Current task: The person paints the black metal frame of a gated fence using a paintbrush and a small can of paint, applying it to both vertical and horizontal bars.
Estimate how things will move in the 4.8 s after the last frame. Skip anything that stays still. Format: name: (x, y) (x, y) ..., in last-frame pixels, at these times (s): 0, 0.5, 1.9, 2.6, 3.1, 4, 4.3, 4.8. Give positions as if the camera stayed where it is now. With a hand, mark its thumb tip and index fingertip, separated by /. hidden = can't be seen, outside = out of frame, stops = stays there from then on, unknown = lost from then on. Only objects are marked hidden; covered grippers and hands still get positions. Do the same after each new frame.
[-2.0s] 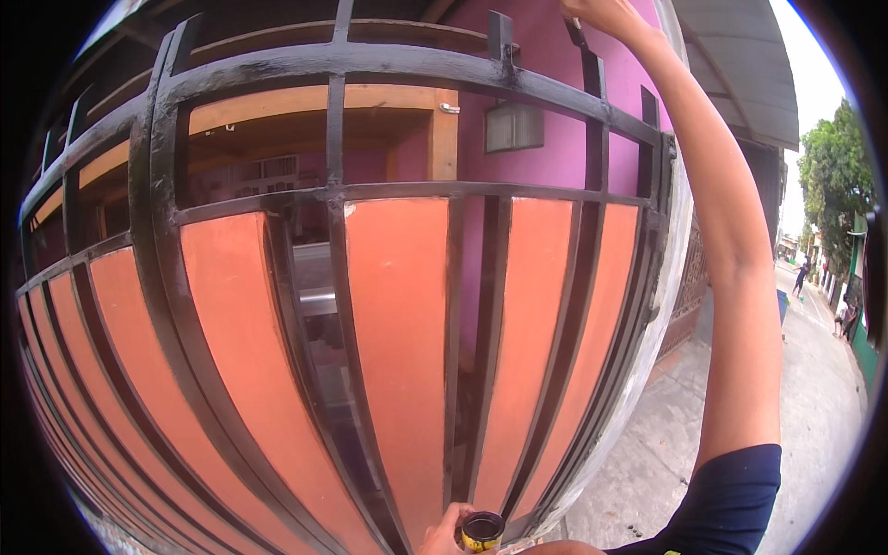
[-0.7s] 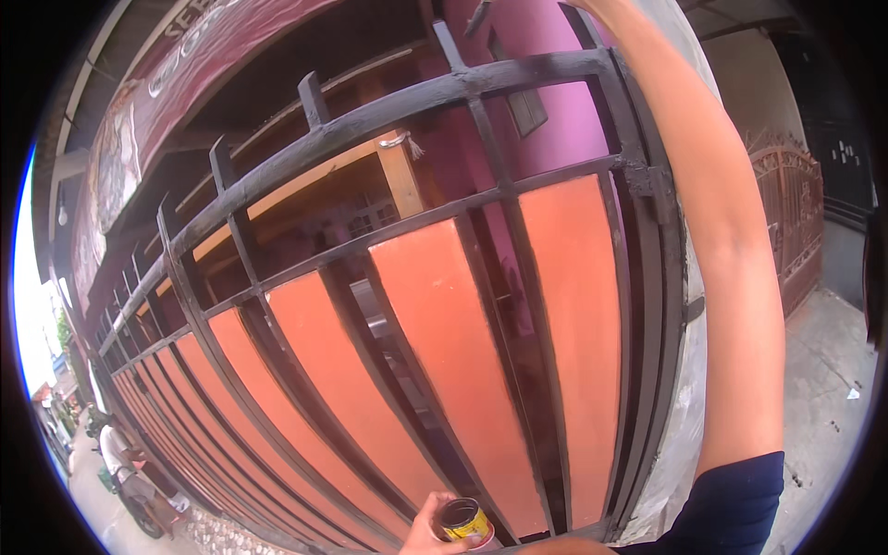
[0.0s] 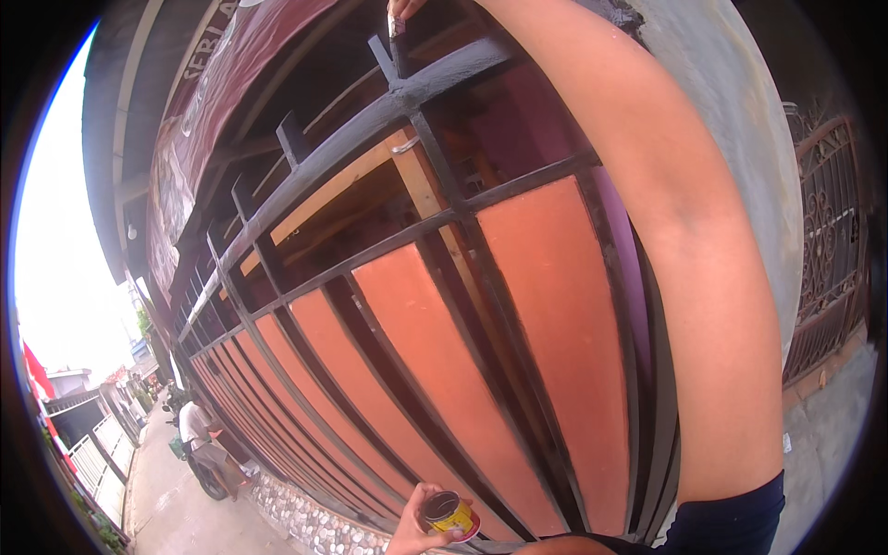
small yellow can of black paint: (450, 515) (455, 520) (458, 532) (459, 536) (466, 536) (475, 535) (485, 535) (486, 533)
paintbrush with orange-tipped wooden handle: (397, 24) (412, 10) outside outside (385, 4) (417, 20) (382, 19) (405, 16)
left hand: (459, 527)/(440, 494) (461, 535)/(446, 501) (472, 539)/(452, 516) (475, 544)/(458, 519) (477, 547)/(459, 518) (489, 552)/(469, 519) (503, 547)/(480, 516) (505, 545)/(487, 514)

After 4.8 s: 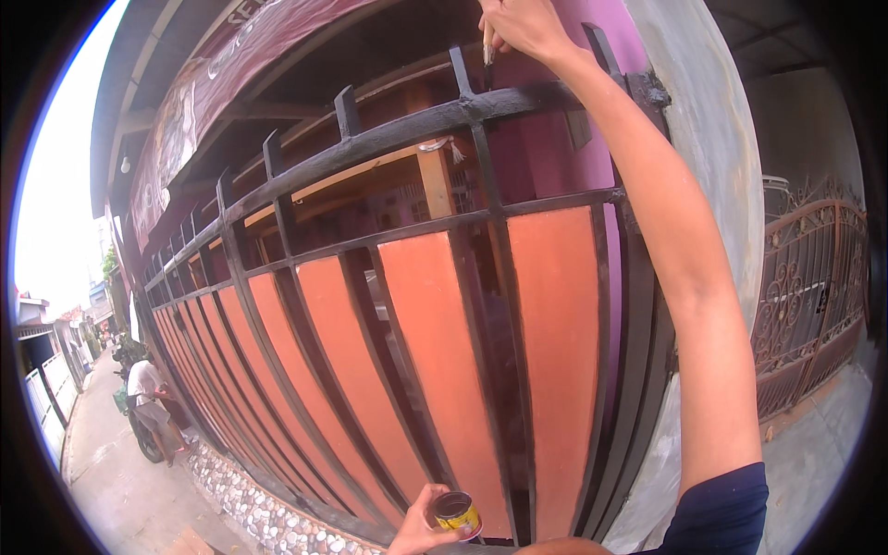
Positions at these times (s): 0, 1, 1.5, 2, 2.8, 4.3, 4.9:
small yellow can of black paint: (457, 515) (464, 498) (467, 494) (473, 492) (481, 497) (489, 506) (491, 501)
paintbrush with orange-tipped wooden handle: (490, 39) (509, 13) (523, 26) (552, 13) (587, 6) (619, 11) (569, 16)
left hand: (475, 526)/(457, 497) (471, 505)/(471, 481) (469, 479)/(479, 481) (472, 473)/(481, 471) (478, 471)/(489, 478) (489, 484)/(496, 486) (495, 523)/(505, 483)

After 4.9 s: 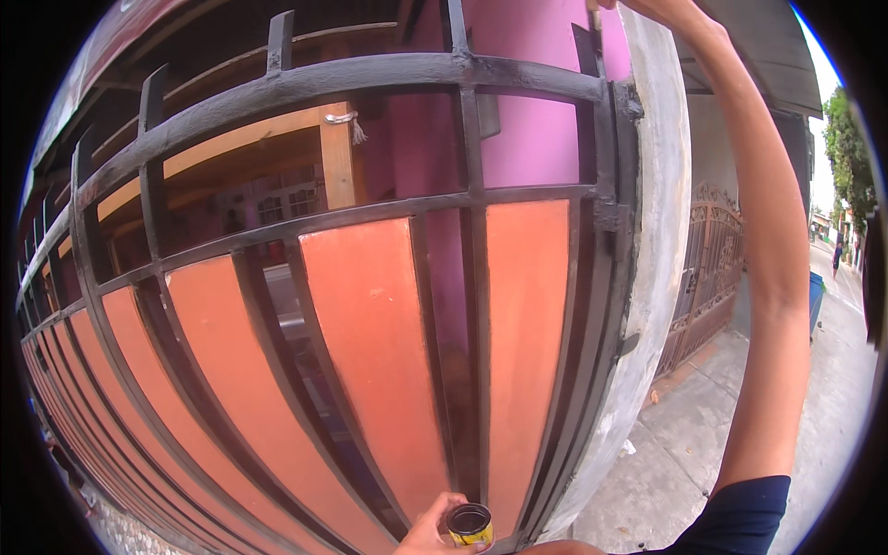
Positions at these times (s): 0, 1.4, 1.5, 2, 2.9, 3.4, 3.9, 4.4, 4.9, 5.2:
paintbrush with orange-tipped wooden handle: (594, 17) (561, 22) (595, 22) (575, 9) (587, 15) (555, 16) (582, 8) (560, 12) (564, 5) (586, 3)
left hand: (489, 546)/(473, 504) (481, 551)/(466, 508) (483, 551)/(467, 508) (481, 550)/(466, 507) (473, 542)/(456, 505) (473, 539)/(455, 504) (475, 536)/(458, 502) (471, 535)/(456, 503) (467, 536)/(454, 505) (465, 540)/(455, 508)
right hand: outside (541, 8)/(561, 4) outside outside outside outside outside outside outside outside

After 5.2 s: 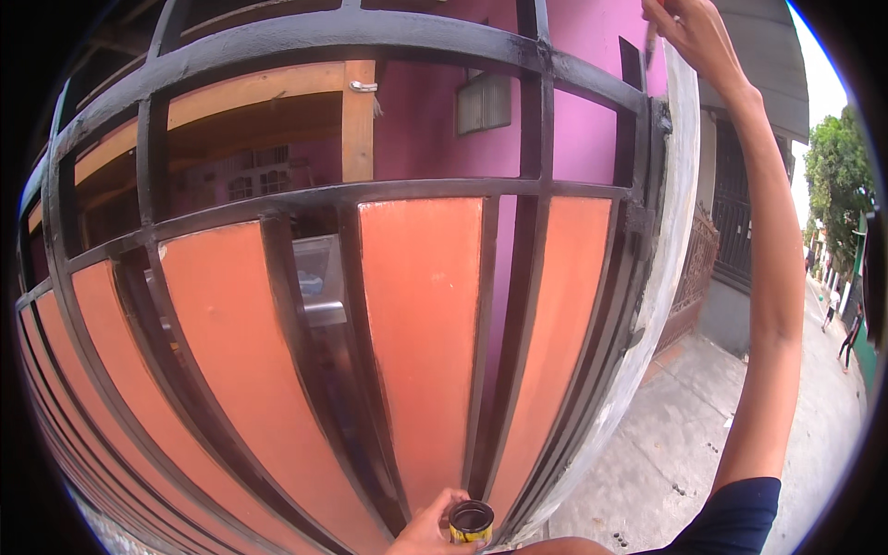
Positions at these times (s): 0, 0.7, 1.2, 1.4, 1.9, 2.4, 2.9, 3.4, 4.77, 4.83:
small yellow can of black paint: (470, 523) (466, 535) (448, 554) outside outside hidden hidden hidden hidden hidden
paintbrush with orange-tipped wooden handle: (653, 25) (685, 41) (624, 60) (652, 124) (679, 385) hidden outside hidden outside outside
left hand: (486, 534)/(472, 502) (475, 534)/(466, 515) outside/(446, 535) outside/(447, 545) outside unknown
right hand: outside (690, 11)/(696, 16) outside outside (665, 368)/(674, 359) unknown

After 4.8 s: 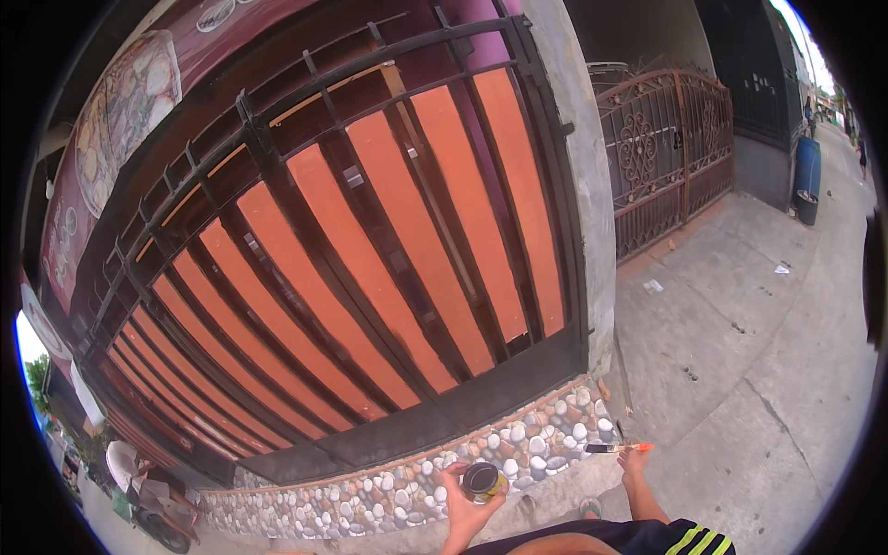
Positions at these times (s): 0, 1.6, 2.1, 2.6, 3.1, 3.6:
small yellow can of black paint: (483, 481) (503, 243) (514, 233) (501, 237) stops
paintbrush with orange-tipped wooden handle: (620, 448) (507, 181) (513, 178) (499, 183) (488, 203) (487, 188)
left hand: (506, 491)/(466, 468) (515, 252)/(482, 229) (526, 241)/(486, 221) (514, 244)/(475, 226) (507, 251)/(471, 231) (507, 249)/(473, 229)
right hand: (625, 449)/(633, 442) (505, 184)/(494, 173) (512, 180)/(498, 172) (497, 180)/(488, 173) (488, 207)/(478, 203) (485, 194)/(476, 189)

